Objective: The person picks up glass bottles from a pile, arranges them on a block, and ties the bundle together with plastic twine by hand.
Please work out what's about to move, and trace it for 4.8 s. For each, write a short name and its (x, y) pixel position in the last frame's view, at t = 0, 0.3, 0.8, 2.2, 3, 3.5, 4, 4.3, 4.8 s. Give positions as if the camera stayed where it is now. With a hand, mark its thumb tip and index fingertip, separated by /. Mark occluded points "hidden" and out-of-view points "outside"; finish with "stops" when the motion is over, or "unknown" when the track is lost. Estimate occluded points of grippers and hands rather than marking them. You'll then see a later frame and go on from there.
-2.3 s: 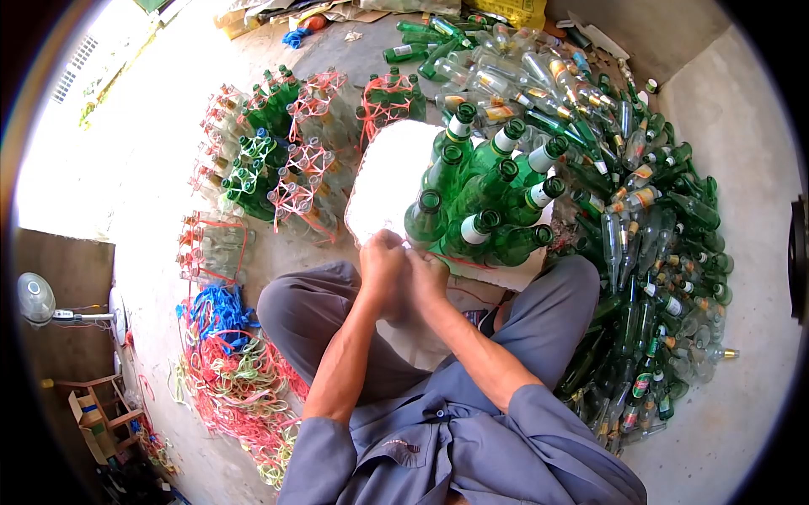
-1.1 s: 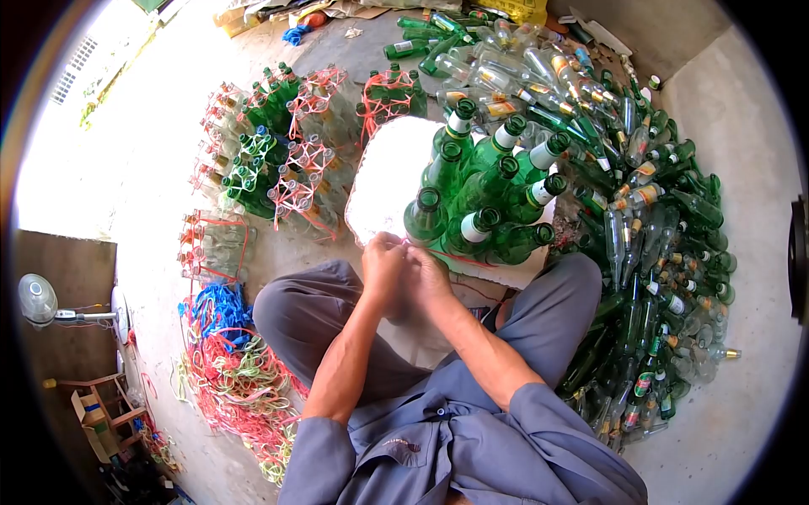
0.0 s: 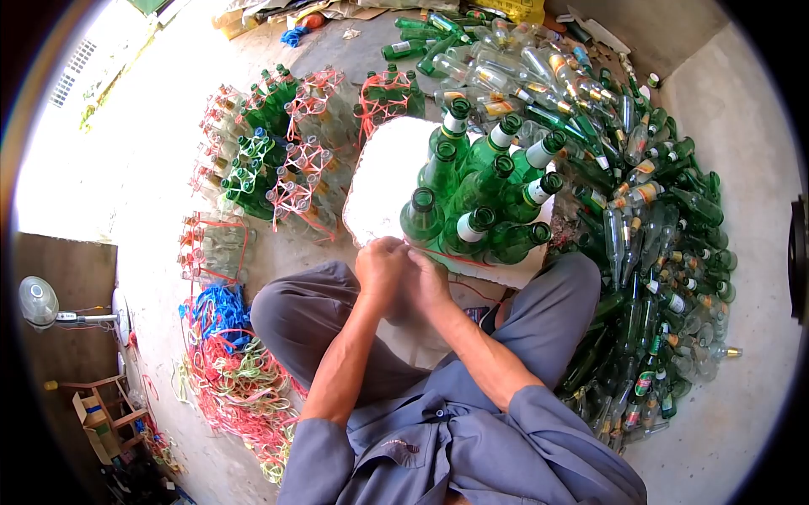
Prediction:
red plastic twine: (427, 251) (428, 251) (427, 251) (423, 250) (424, 251) (418, 249) (412, 258) (411, 288) (428, 269)
left hand: (403, 244)/(398, 243) (402, 247)/(398, 247) (398, 239)/(395, 241) (401, 223)/(402, 225) (404, 244)/(405, 247) (399, 242)/(397, 247) (407, 287)/(409, 282) (395, 265)/(393, 258) (373, 231)/(385, 235)
right hand: (410, 249)/(408, 251) (411, 252)/(406, 249) (410, 254)/(405, 258) (412, 264)/(408, 272) (411, 263)/(407, 277) (410, 289)/(410, 295) (415, 299)/(420, 304) (427, 318)/(432, 318) (479, 306)/(481, 302)

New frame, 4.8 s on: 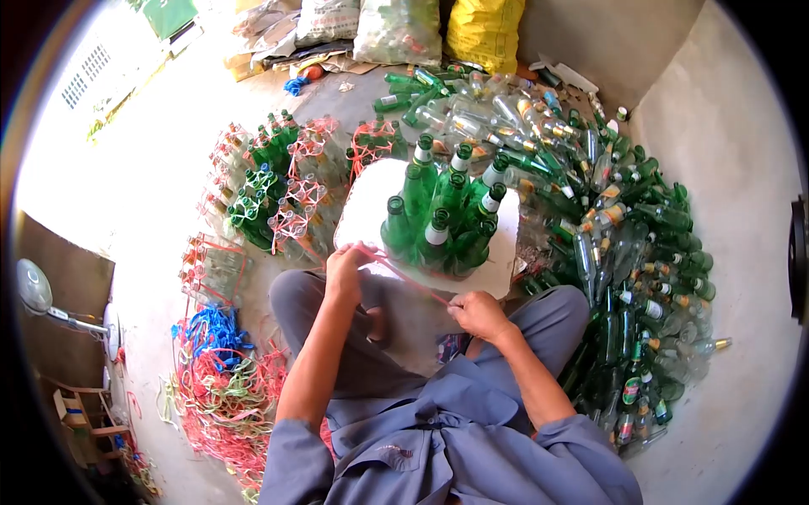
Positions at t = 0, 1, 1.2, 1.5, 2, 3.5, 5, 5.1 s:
red plastic twine: (404, 276) (461, 274) (472, 271) (478, 251) (422, 243) (395, 245) (386, 239) (383, 226)
left hand: (359, 242)/(369, 247) (406, 269)/(402, 271) (407, 271)/(402, 271) (389, 255)/(392, 261) (362, 239)/(367, 249) (399, 215)/(397, 199) (376, 221)/(383, 207) (375, 219)/(382, 207)
right hand: (451, 310)/(453, 308) (549, 273)/(546, 272) (557, 255)/(559, 258) (567, 228)/(566, 230) (468, 266)/(474, 280) (402, 272)/(397, 284) (403, 261)/(405, 246) (400, 224)/(404, 207)

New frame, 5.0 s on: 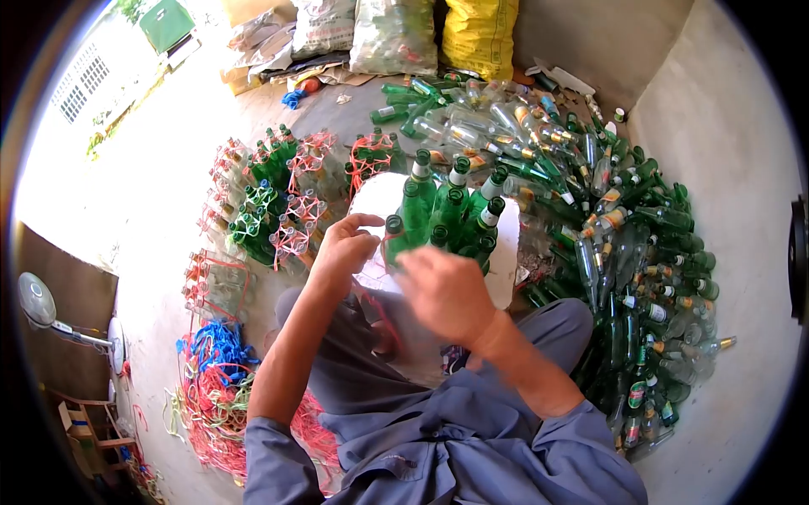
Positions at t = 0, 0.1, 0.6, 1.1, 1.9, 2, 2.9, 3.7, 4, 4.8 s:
red plastic twine: (386, 259) (382, 245) (378, 229) (382, 240) (378, 246) (379, 247) (363, 230) (384, 256) (385, 279) (365, 310)
left hand: (375, 241)/(382, 225) (374, 238)/(381, 225) (368, 206)/(365, 198) (378, 259)/(374, 244) (373, 264)/(365, 252) (380, 272)/(374, 262) (337, 227)/(323, 227) (380, 285)/(374, 282) (388, 306)/(385, 300) (311, 325)/(312, 317)
right hand: (402, 281)/(404, 266) (399, 245)/(401, 227) (389, 233)/(387, 219) (397, 233)/(387, 218) (392, 236)/(385, 219) (390, 237)/(386, 221) (400, 235)/(388, 218) (397, 246)/(388, 224) (394, 297)/(387, 284) (439, 292)/(434, 289)

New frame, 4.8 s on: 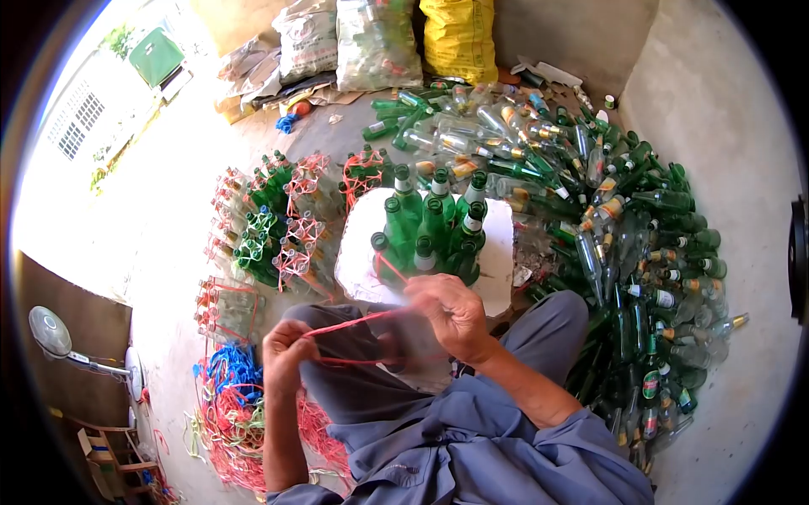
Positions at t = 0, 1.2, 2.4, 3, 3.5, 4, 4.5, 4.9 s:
red plastic twine: (354, 322) (509, 228) (371, 204) (380, 273) (431, 267) (447, 268) stops
left hand: (308, 339)/(308, 332) (467, 146)/(453, 151) (350, 221)/(348, 229) (381, 306)/(387, 316) (387, 227)/(375, 206) (388, 212)/(389, 201) (390, 211)/(392, 201) (397, 220)/(393, 200)
right hand: (420, 300)/(416, 298) (491, 267)/(476, 279) (472, 276)/(464, 285) (387, 283)/(379, 282) (383, 272)/(378, 286) (377, 281)/(379, 302) (394, 278)/(397, 300) (401, 276)/(404, 297)

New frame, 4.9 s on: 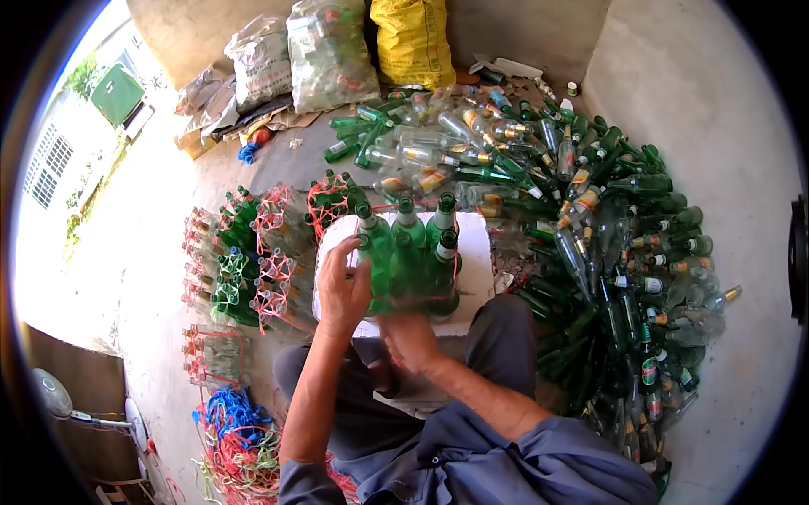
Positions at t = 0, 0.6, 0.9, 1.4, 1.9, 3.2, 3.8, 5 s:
left hand: (365, 261)/(358, 241) (369, 278)/(356, 273) (366, 280)/(360, 283) stops
right hand: (379, 316)/(384, 337) (385, 309)/(390, 331) (388, 311)/(392, 334) (392, 343)/(395, 365) (380, 367)/(384, 378) (400, 316)/(404, 296) (399, 322)/(406, 305) (392, 211)/(410, 197)

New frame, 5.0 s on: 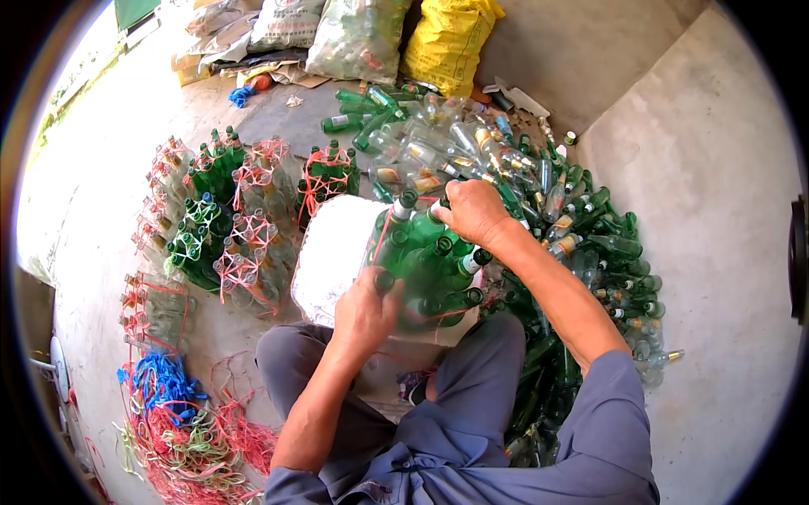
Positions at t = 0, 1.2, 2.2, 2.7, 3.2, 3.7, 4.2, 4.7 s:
left hand: (396, 282)/(382, 278) (397, 285)/(385, 279) (392, 278)/(391, 274) (388, 274)/(389, 273) (374, 280)/(370, 268) stops
right hand: (434, 212)/(455, 203) (434, 247)/(449, 234) (489, 375)/(489, 375) (484, 369)/(483, 372) (436, 422)/(440, 421) (523, 379)/(523, 383) (531, 366)/(530, 367) (527, 380)/(523, 388)

